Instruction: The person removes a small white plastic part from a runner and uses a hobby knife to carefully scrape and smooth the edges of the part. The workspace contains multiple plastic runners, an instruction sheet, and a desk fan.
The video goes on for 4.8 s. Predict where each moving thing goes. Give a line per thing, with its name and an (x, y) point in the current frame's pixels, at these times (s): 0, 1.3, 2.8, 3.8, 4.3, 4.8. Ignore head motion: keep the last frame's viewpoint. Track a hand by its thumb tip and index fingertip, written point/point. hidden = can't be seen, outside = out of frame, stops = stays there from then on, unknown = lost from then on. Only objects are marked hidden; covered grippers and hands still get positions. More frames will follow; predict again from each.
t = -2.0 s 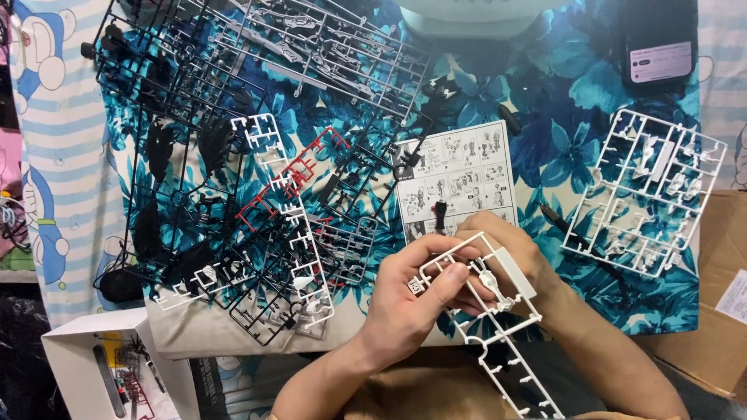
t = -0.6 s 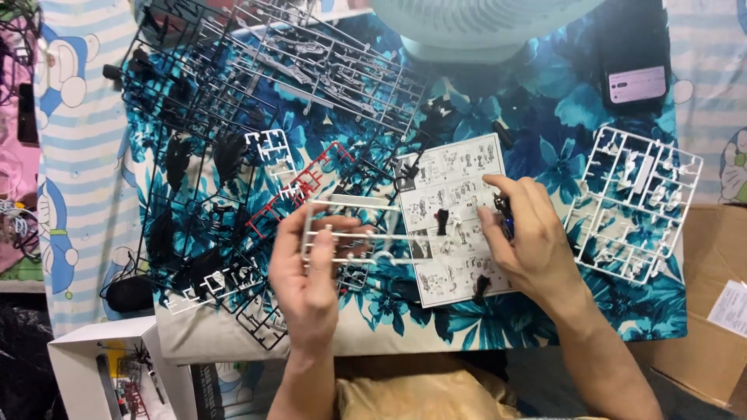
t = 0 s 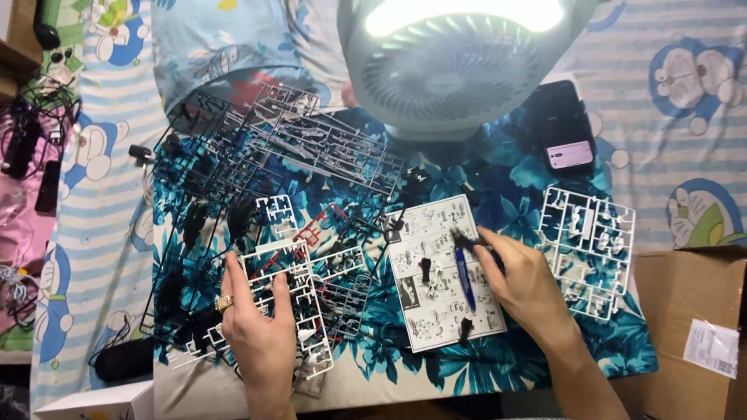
white plastic runner with wide tab: (292, 271) (297, 284) (297, 284) (203, 203) (263, 232) (263, 232)
long narrow white runner: (299, 286) (299, 286) (299, 286) (208, 199) (274, 240) (274, 240)
black hobby knife: hidden (525, 274) (341, 336) (267, 208) (312, 206) (449, 242)
small white plastic part: hidden (406, 335) hidden hidden hidden (332, 222)
left hand: (282, 278)/(228, 255) (410, 338)/(400, 336) (236, 310)/(241, 311) (146, 249)/(152, 244) (162, 255)/(162, 258) (332, 251)/(335, 220)
right hand: (478, 253)/(478, 225) (512, 269)/(515, 259) (322, 324)/(330, 290) (263, 200)/(253, 189) (308, 189)/(296, 168) (414, 254)/(402, 228)

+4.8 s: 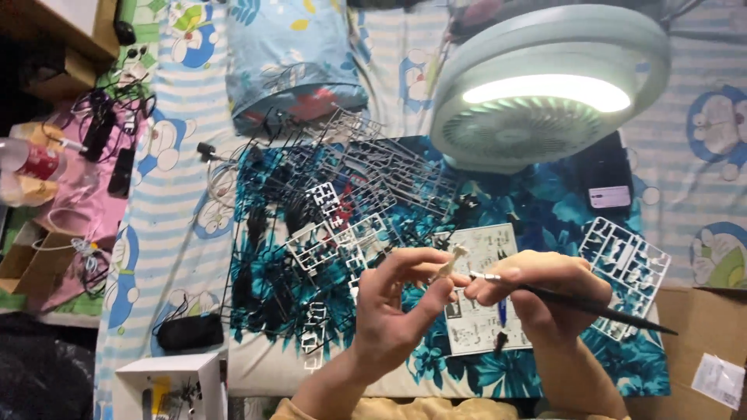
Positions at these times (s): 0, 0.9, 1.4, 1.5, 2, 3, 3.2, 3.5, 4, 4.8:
black hobby knife: (574, 303) (615, 270) (595, 274) (599, 275) (595, 270) (612, 264) (610, 265) (612, 265) (606, 266) (591, 273)
small white plastic part: (451, 261) (531, 232) (519, 241) (520, 241) (505, 225) (507, 223) (517, 229) (520, 238) (519, 240) (514, 235)
left hand: (453, 283)/(451, 259) (523, 240)/(521, 227) (508, 245)/(507, 231) (507, 248)/(509, 234) (489, 241)/(505, 235) (496, 240)/(495, 228) (503, 241)/(507, 233) (509, 245)/(507, 242) (503, 252)/(509, 241) (500, 250)/(503, 238)
right hand: (520, 295)/(508, 274) (566, 260)/(555, 247) (550, 266)/(541, 255) (556, 272)/(544, 257) (543, 266)/(541, 253) (560, 262)/(550, 243) (555, 263)/(545, 248) (557, 266)/(542, 253) (553, 266)/(535, 253) (543, 269)/(527, 253)

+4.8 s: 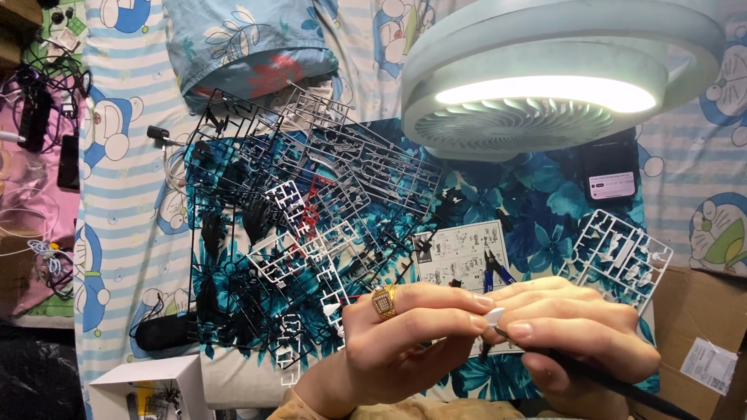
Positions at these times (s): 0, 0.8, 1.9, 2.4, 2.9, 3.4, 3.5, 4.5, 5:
black hobby knife: (593, 373) (615, 362) (604, 333) (601, 317) (598, 312) (590, 309) (589, 308) (591, 306) (584, 320)
small white plastic part: (494, 316) (499, 328) (490, 318) (489, 315) (484, 309) (478, 304) (478, 304) (479, 304) (480, 292)
left hand: (476, 334)/(479, 324) (476, 342)/(480, 325) (471, 324)/(476, 316) (474, 320)/(476, 311) (471, 313)/(473, 304) (466, 308)/(471, 300) (466, 307)/(472, 301) (469, 311)/(472, 300) (467, 305)/(472, 296)
right hand: (530, 358)/(511, 328) (535, 353)/(512, 339) (525, 332)/(502, 323) (526, 323)/(500, 314) (520, 317)/(494, 308) (514, 312)/(491, 304) (512, 312)/(489, 303) (518, 309)/(492, 300) (528, 308)/(494, 290)

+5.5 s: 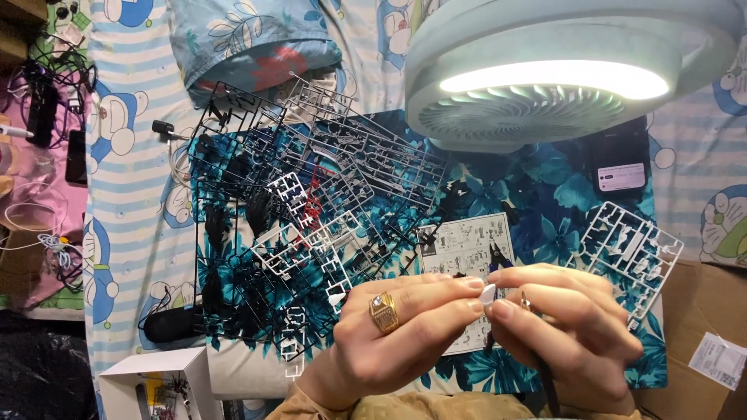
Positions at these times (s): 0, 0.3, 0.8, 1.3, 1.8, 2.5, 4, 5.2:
black hobby knife: (542, 367) (538, 339) (601, 386) (621, 371) (618, 372) (612, 374) (608, 365) (603, 374)
small white plastic part: (488, 295) (495, 302) (493, 318) (503, 322) (502, 324) (498, 320) (496, 315) (498, 325)
left hand: (469, 321)/(479, 308) (479, 333)/(488, 315) (474, 348)/(481, 330) (484, 349)/(497, 330) (483, 347)/(494, 331) (475, 349)/(491, 328) (476, 344)/(486, 322) (480, 354)/(486, 334)
right hand: (491, 318)/(499, 306) (491, 322)/(501, 318) (554, 352)/(534, 322) (582, 363)/(535, 333) (586, 367)/(535, 334) (560, 349)/(526, 328) (549, 340)/(517, 323) (568, 362)/(533, 340)

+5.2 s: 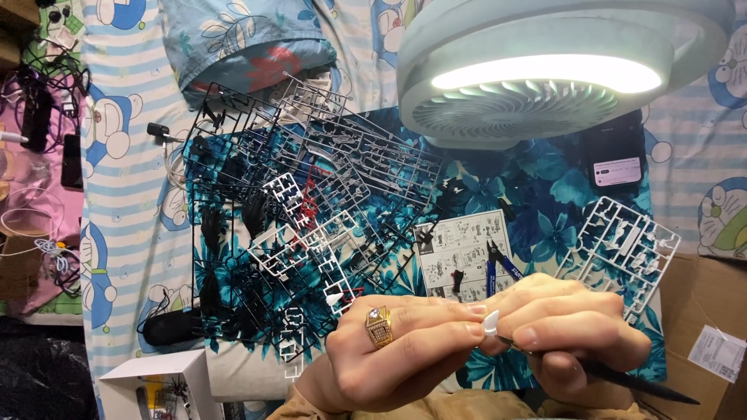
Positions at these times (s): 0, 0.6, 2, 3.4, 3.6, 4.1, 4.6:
black hobby knife: (595, 369) (592, 370) (588, 369) (530, 386) stops
small white plastic part: (490, 322) (489, 320) (486, 322) (477, 319) stops
left hand: (472, 351)/(478, 331) (472, 350)/(480, 327) (470, 350)/(479, 329) (456, 368)/(474, 332) (459, 364)/(473, 334) (463, 360)/(473, 332) (463, 354)/(471, 329)
right hand: (561, 357)/(527, 336) (549, 346)/(522, 332) (544, 353)/(517, 340) (493, 367)/(505, 339) (490, 363)/(501, 338) stops

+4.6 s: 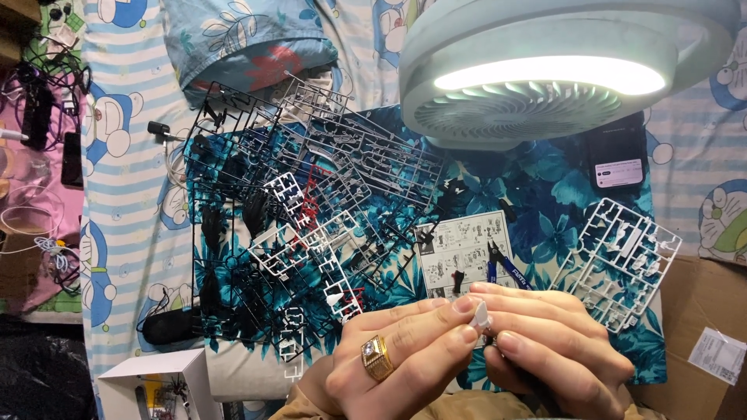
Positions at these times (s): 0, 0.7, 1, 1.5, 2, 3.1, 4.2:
black hobby knife: (535, 385) (533, 372) (531, 372) (532, 372) (537, 373) (616, 373) (614, 373)
small white plastic part: (480, 315) (478, 305) (476, 303) (477, 303) (479, 306) (502, 323) (504, 323)
left hand: (468, 355)/(476, 330) (471, 337)/(471, 314) (471, 334)/(469, 314) (472, 335)/(468, 315) (473, 342)/(471, 316) (489, 354)/(492, 325) (485, 355)/(499, 327)
right hand: (491, 360)/(507, 337) (490, 354)/(504, 322) (488, 351)/(502, 320) (485, 346)/(498, 321) (492, 350)/(508, 322) (601, 373)/(537, 331) (604, 380)/(533, 335)

